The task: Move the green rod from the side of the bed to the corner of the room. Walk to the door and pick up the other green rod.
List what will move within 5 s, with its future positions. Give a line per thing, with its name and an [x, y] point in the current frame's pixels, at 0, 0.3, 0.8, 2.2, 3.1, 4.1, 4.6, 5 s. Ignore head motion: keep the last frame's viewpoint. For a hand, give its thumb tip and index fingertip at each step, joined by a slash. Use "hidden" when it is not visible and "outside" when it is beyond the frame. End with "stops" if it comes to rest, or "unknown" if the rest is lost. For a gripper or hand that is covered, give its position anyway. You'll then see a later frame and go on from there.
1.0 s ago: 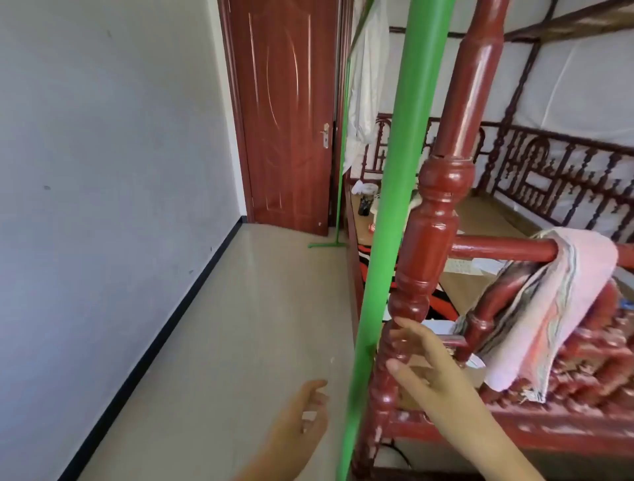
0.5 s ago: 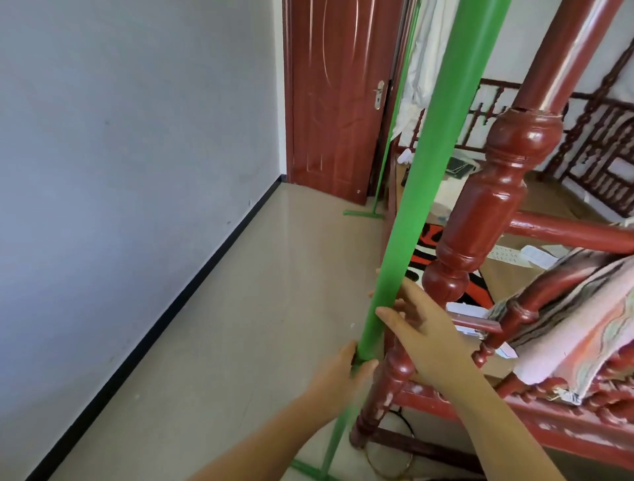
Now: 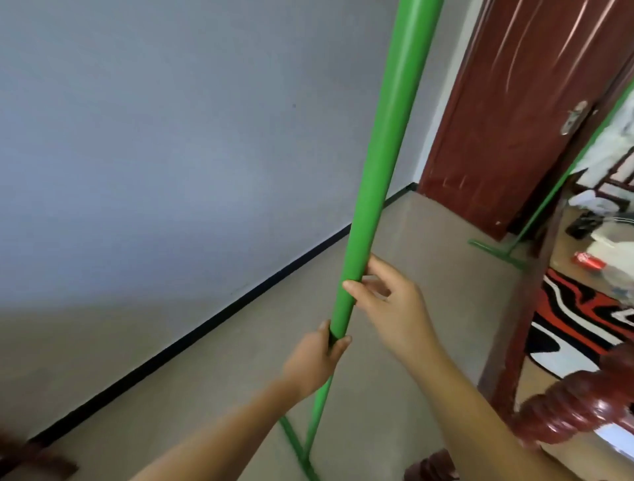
green rod with T-shaped base: [359, 250] [218, 218] [29, 196] outside [444, 72] stops
left hand: [350, 336]/[337, 342] [245, 298]/[235, 305] [103, 275]/[98, 283] outside [230, 348]/[232, 316] [371, 216]/[379, 203] [463, 187]/[467, 179] [493, 170]/[495, 163]
right hand: [344, 283]/[339, 265] [213, 242]/[206, 228] [33, 213]/[29, 199] outside [342, 337]/[350, 326] [446, 260]/[456, 248] [536, 223]/[545, 212] [557, 204]/[565, 194]

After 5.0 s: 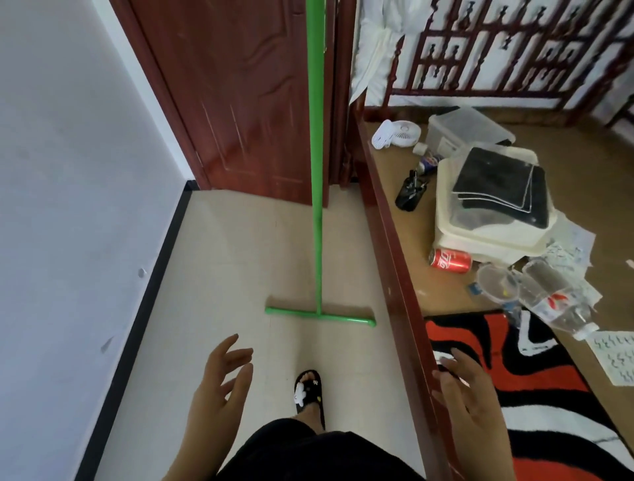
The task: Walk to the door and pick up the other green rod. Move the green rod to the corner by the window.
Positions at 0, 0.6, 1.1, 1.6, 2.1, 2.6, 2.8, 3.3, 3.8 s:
green rod with T-shaped base: [316, 129] [316, 129] [295, 135] [261, 141] [164, 136] [56, 150] [12, 157] outside outside
left hand: [252, 365]/[244, 338] [282, 208]/[275, 181] [326, 153]/[318, 148] [293, 148]/[290, 151] [193, 144]/[191, 148] [95, 146]/[97, 153] [66, 148]/[65, 155] [42, 144]/[35, 154] [36, 155]/[21, 165]
right hand: [440, 376]/[446, 351] [389, 180]/[388, 166] [318, 115]/[308, 92] [282, 110]/[270, 104] [167, 104]/[154, 97] [54, 105]/[36, 98] [26, 110]/[8, 104] [7, 110]/outside [4, 108]/outside

